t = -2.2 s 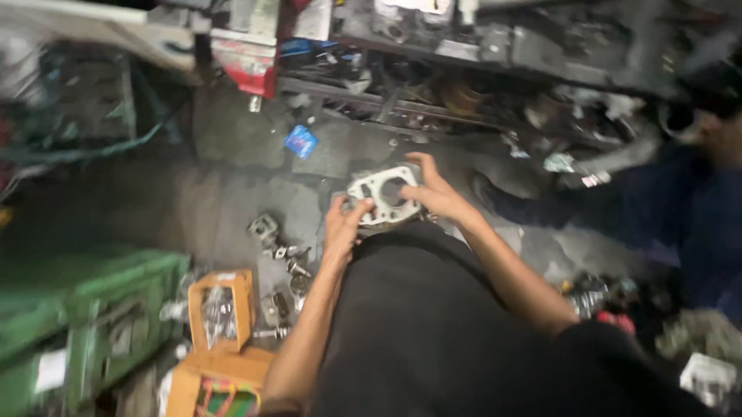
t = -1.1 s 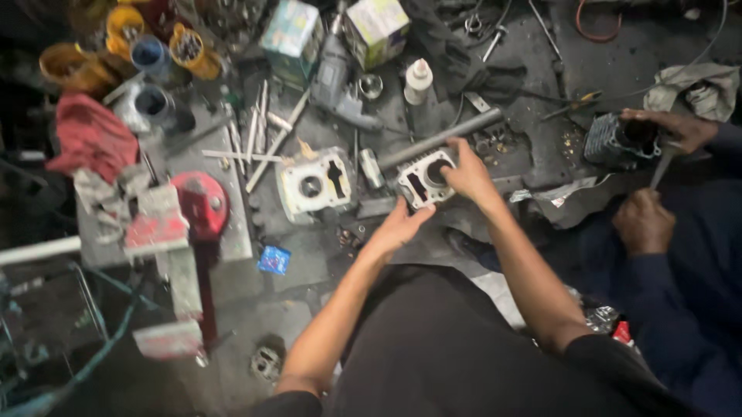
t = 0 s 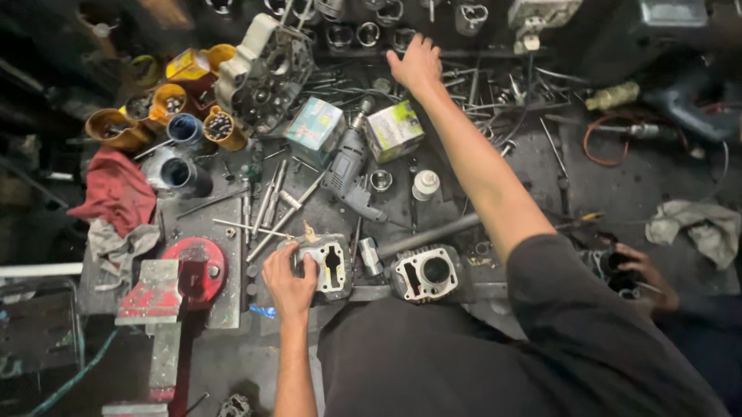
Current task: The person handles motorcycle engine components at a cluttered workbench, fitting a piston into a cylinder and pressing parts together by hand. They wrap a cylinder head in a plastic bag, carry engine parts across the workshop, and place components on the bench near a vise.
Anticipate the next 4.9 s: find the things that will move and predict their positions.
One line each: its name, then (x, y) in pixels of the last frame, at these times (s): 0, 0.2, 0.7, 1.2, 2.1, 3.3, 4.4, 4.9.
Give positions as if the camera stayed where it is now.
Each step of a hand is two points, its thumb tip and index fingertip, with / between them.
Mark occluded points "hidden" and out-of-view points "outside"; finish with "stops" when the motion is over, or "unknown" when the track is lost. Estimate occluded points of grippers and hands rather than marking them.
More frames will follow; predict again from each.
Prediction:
metal piston with dark crown: (402, 41) (399, 37) (465, 154) (457, 200) (441, 43) (405, 39) hidden hidden
silver metal piston: (471, 19) (471, 19) (471, 19) (471, 19) (471, 19) hidden (433, 244) (469, 262)
left hand: (307, 256)/(296, 245) (307, 254)/(297, 245) (305, 254)/(295, 246) (306, 256)/(299, 246) (303, 252)/(294, 242) (301, 253)/(296, 244) (420, 257)/(406, 215) (327, 231)/(318, 219)
right hand: (380, 45)/(415, 18) (376, 29)/(414, 16) (497, 149)/(445, 143) (481, 199)/(441, 193) (419, 40)/(446, 36) unknown

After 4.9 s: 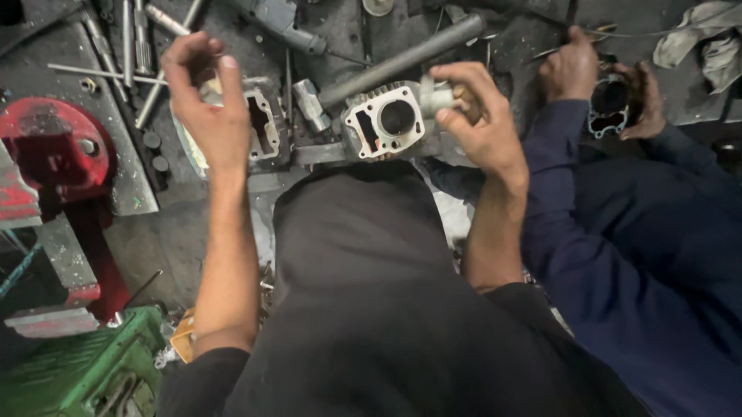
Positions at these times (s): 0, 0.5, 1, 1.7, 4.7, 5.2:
finned aluminium engine cylinder block: (388, 122) (388, 122) (371, 123) (377, 126) (387, 120) (387, 120)
silver metal piston: (438, 97) (394, 119) (399, 121) (405, 119) hidden hidden
left hand: (230, 63)/(207, 41) (238, 93)/(220, 71) (242, 94)/(226, 75) (246, 95)/(233, 80) (241, 100)/(216, 78) (242, 99)/(217, 80)
right hand: (437, 117)/(432, 75) (411, 140)/(383, 108) (410, 141)/(384, 104) (410, 140)/(399, 103) unknown

